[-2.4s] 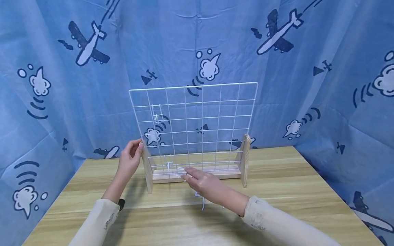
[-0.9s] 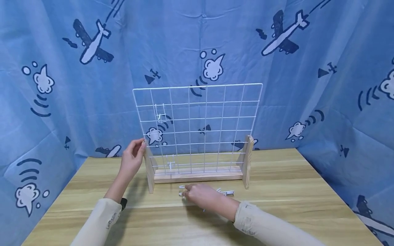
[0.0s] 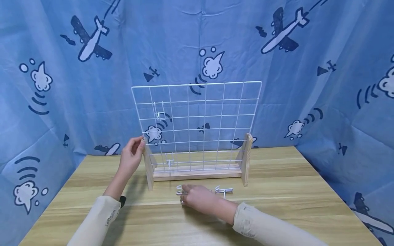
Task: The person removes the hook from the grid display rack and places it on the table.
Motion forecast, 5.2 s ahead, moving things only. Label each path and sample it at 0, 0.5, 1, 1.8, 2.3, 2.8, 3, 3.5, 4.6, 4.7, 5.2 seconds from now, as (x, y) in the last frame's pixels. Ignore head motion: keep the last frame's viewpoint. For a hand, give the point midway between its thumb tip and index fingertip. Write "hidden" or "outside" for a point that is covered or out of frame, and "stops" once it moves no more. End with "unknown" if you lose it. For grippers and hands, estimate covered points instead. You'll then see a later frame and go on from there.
right hand: (188, 200) (191, 203) (192, 203) (187, 186) (182, 173) (178, 167) (178, 166) (175, 165) (175, 160) stops

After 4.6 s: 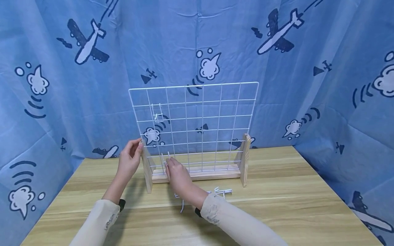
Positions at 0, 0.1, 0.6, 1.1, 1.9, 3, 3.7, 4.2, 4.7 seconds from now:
white metal hook: (165, 162) (165, 162) (166, 162) (170, 161) (183, 169) (206, 175) (213, 186) (213, 193) (211, 197)
right hand: (173, 162) (173, 162) (173, 161) (178, 163) (192, 170) (214, 177) (221, 188) (221, 196) (220, 200)

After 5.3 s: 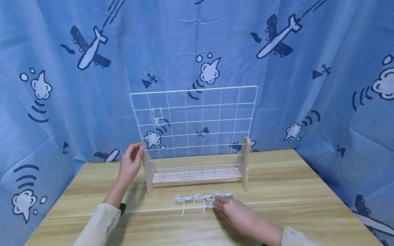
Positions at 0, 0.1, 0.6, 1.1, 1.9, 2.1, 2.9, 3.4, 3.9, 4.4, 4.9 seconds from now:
right hand: (223, 206) (223, 206) (221, 207) (219, 214) (223, 215) (223, 216) (214, 197) (203, 177) (192, 161) (182, 143) (171, 130)

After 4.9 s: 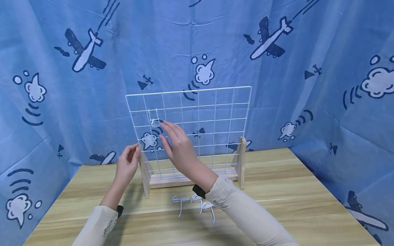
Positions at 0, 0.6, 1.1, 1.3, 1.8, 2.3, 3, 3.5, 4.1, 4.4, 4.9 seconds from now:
white metal hook: (153, 120) (153, 120) (153, 120) (153, 119) (153, 117) (154, 115) (165, 122) (176, 131) (183, 144) (189, 151) (193, 168)
right hand: (167, 130) (159, 123) (159, 121) (158, 121) (159, 119) (160, 118) (172, 126) (183, 134) (190, 148) (196, 156) (200, 171)

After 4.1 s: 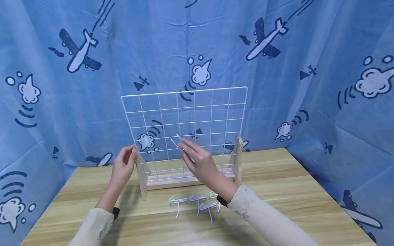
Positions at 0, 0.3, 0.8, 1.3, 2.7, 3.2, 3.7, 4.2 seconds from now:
white metal hook: (180, 145) (185, 152) (190, 169) (188, 188) (184, 206) stops
right hand: (187, 149) (192, 157) (197, 172) (195, 192) (194, 211) (195, 212) (192, 215) (191, 217)

